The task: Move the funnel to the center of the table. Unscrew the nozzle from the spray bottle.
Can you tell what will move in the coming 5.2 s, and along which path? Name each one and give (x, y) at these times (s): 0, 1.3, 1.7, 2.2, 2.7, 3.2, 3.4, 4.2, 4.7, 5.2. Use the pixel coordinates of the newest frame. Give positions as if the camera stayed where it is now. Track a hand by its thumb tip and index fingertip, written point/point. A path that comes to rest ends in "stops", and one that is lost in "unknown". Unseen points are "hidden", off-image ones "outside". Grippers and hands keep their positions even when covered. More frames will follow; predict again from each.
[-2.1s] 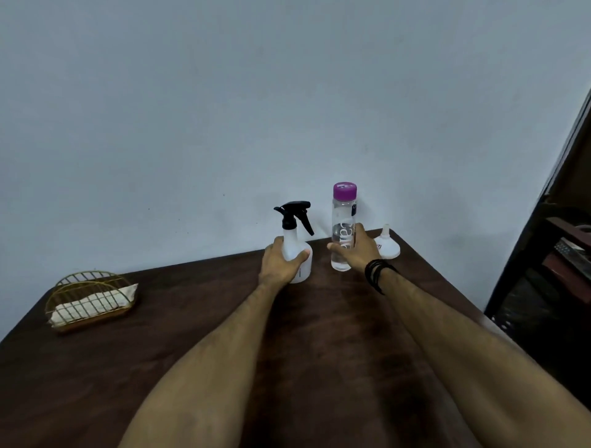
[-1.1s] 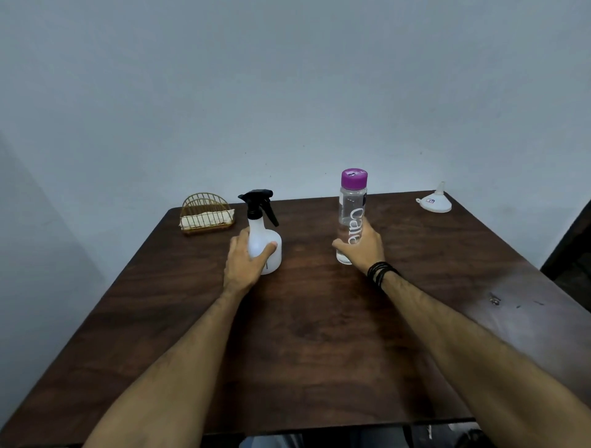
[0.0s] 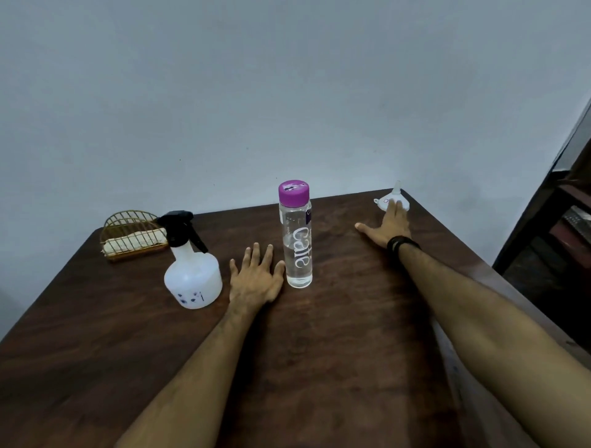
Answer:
white spray bottle: (193, 277) (193, 277) (193, 277) (208, 280) (228, 285) (227, 284) (228, 283) (218, 288) (223, 285) (220, 290)
black spray nozzle with tube: (179, 226) (179, 226) (179, 226) (191, 223) (209, 226) (215, 224) (216, 215) (92, 134) (143, 303) (157, 302)
white plastic funnel: (393, 200) (342, 286) (345, 297) stops
left hand: (280, 261)/(269, 244) (274, 295)/(263, 273) (202, 286)/(188, 290) (191, 241)/(197, 233) (223, 247)/(200, 247) (227, 244)/(206, 238) (215, 242)/(219, 240) (99, 153)/(103, 155) (145, 313)/(124, 309) (172, 293)/(143, 277)
right hand: (357, 225)/(392, 201) (328, 297)/(333, 276) (277, 323)/(287, 296) (198, 294)/(229, 247) (200, 301)/(223, 263) (199, 300)/(222, 261) (197, 302)/(221, 261) (194, 308)/(215, 269) (202, 303)/(223, 265) (201, 296)/(225, 259)

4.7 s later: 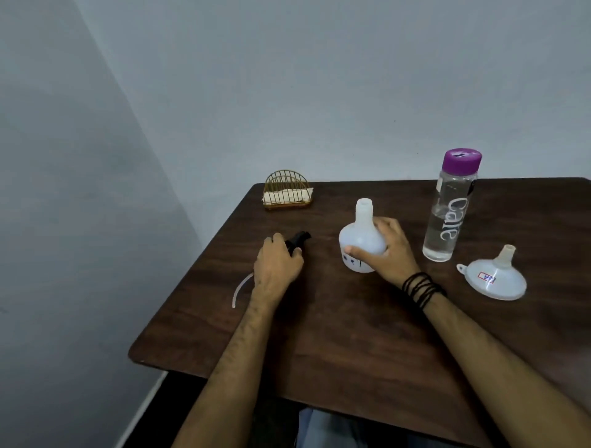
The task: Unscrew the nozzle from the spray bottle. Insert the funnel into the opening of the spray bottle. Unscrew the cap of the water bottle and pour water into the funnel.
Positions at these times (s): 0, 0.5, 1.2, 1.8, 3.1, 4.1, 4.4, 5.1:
white spray bottle: (362, 241) (362, 243) (373, 243) (375, 242) (376, 248) (366, 245) stops
black spray nozzle with tube: (295, 242) (308, 243) (301, 248) stops
clear water bottle: (449, 216) (449, 216) (449, 216) (449, 216) (449, 216) (473, 234) (487, 246) (483, 245)
purple bottle cap: (462, 161) (462, 161) (462, 161) (462, 161) (462, 161) (484, 177) (509, 185) (513, 186)
white plastic funnel: (496, 277) (496, 277) (493, 277) (461, 277) (367, 184) (384, 182) stops
left hand: (300, 248)/(284, 242) (325, 236)/(304, 220) (383, 223)/(364, 220) (382, 224)/(364, 218) (383, 226)/(369, 215) (484, 214)/(436, 202) (507, 193)/(502, 169) (501, 197)/(476, 159)
right hand: (347, 250)/(365, 224) (352, 242)/(370, 218) (487, 265)/(490, 252) (455, 295)/(459, 254) (358, 212)/(373, 189) (447, 240)/(463, 215) (460, 257)/(474, 229) (457, 255)/(476, 231)

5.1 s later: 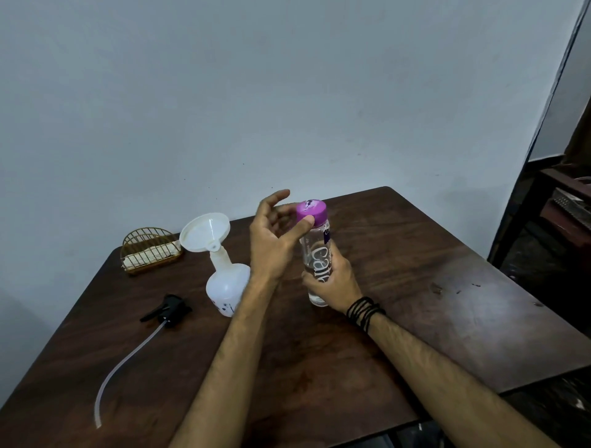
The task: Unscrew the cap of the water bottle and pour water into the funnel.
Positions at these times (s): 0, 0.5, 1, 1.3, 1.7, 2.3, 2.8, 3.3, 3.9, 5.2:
white spray bottle: (228, 287) (228, 287) (228, 287) (228, 287) (228, 287) (228, 287) (236, 288) (253, 287) (266, 285) (266, 285)
clear water bottle: (317, 260) (318, 261) (318, 260) (319, 258) (315, 254) (319, 252) (292, 249) (274, 207) (304, 195) (310, 187)
purple bottle cap: (311, 212) (311, 212) (311, 209) (296, 198) (225, 319) (178, 339) (173, 343) stops
left hand: (309, 222)/(287, 195) (323, 217)/(297, 194) (332, 207)/(305, 185) (322, 191)/(298, 178) (248, 313)/(231, 297) (205, 329)/(173, 310) (230, 245)/(212, 237) (241, 244)/(243, 248) (250, 242)/(254, 250) (252, 242)/(255, 245)
right hand: (303, 274)/(312, 249) (302, 273)/(313, 252) (301, 273)/(312, 253) (301, 275)/(313, 254) (300, 275)/(311, 250) (304, 273)/(314, 247) (276, 266)/(292, 241) (287, 227)/(276, 191) (317, 209)/(289, 183) (320, 200)/(294, 175)

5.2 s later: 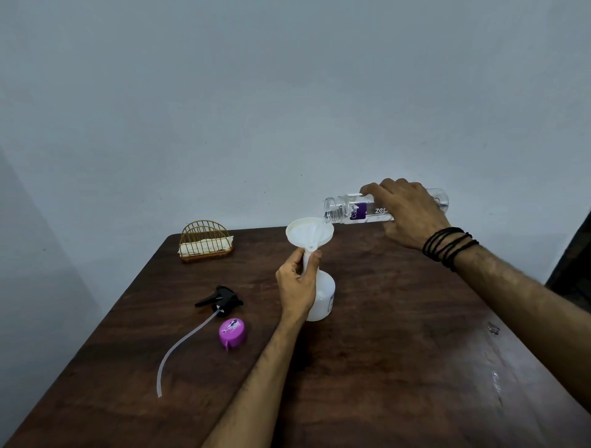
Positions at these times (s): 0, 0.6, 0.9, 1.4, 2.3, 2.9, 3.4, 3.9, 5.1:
clear water bottle: (381, 206) (383, 204) (384, 204) (384, 202) (382, 199) (382, 194) (383, 189) (381, 181) (371, 225)
right hand: (386, 221)/(366, 193) (393, 217)/(368, 190) (393, 216)/(368, 189) (394, 215)/(368, 188) (392, 211)/(367, 185) (384, 201)/(367, 182) (397, 200)/(366, 178) (396, 183)/(362, 171) (376, 242)/(363, 210)

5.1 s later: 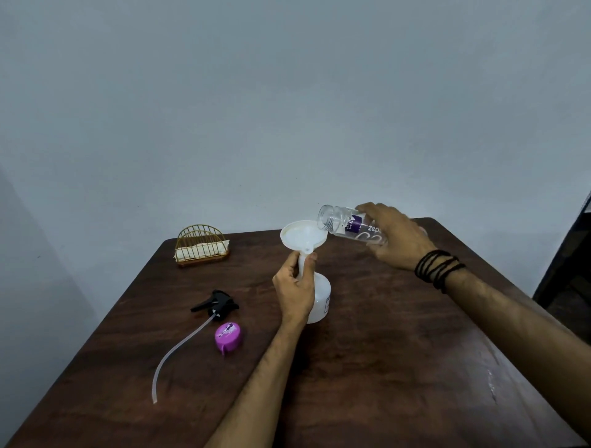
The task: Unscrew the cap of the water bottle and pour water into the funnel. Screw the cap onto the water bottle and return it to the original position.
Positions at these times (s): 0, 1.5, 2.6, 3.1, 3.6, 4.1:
clear water bottle: (365, 227) (287, 298) (265, 298) stops
purple bottle cap: (227, 336) (231, 310) (255, 250) stops
left hand: (311, 254)/(312, 262) (240, 310)/(230, 292) (244, 256)/(235, 236) (234, 246)/(228, 239) (263, 255)/(249, 243) (237, 237)/(241, 231)
right hand: (371, 243)/(357, 212) (269, 323)/(278, 284) (246, 315)/(258, 267) (244, 318)/(252, 273) (244, 315)/(255, 264) (246, 316)/(256, 268)

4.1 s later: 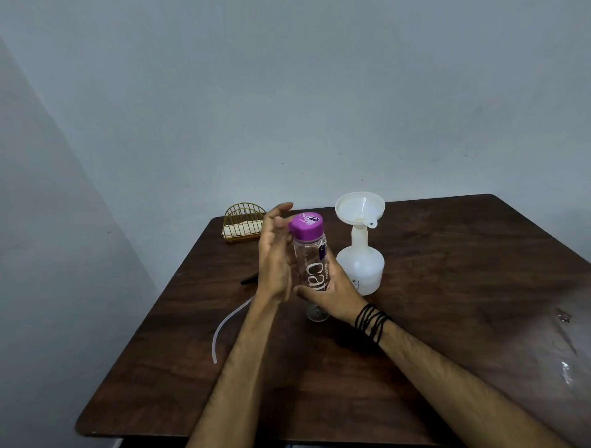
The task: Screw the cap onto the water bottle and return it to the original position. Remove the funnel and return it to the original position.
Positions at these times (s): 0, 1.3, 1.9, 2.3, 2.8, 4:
clear water bottle: (314, 273) (325, 278) (393, 282) (482, 249) (497, 237) (497, 237)
purple bottle cap: (307, 226) (319, 233) (390, 233) (493, 196) (510, 186) (510, 186)
white plastic funnel: (359, 209) (359, 209) (359, 209) (359, 209) (359, 209) (371, 189)
left hand: (290, 211)/(291, 206) (314, 230)/(300, 218) (396, 265)/(371, 231) (442, 313)/(420, 277) (443, 310)/(421, 276) (375, 259)/(357, 244)
right hand: (295, 290)/(304, 244) (304, 296)/(313, 250) (368, 291)/(379, 248) (448, 255)/(479, 225) (464, 246)/(520, 223) (359, 210)/(368, 193)

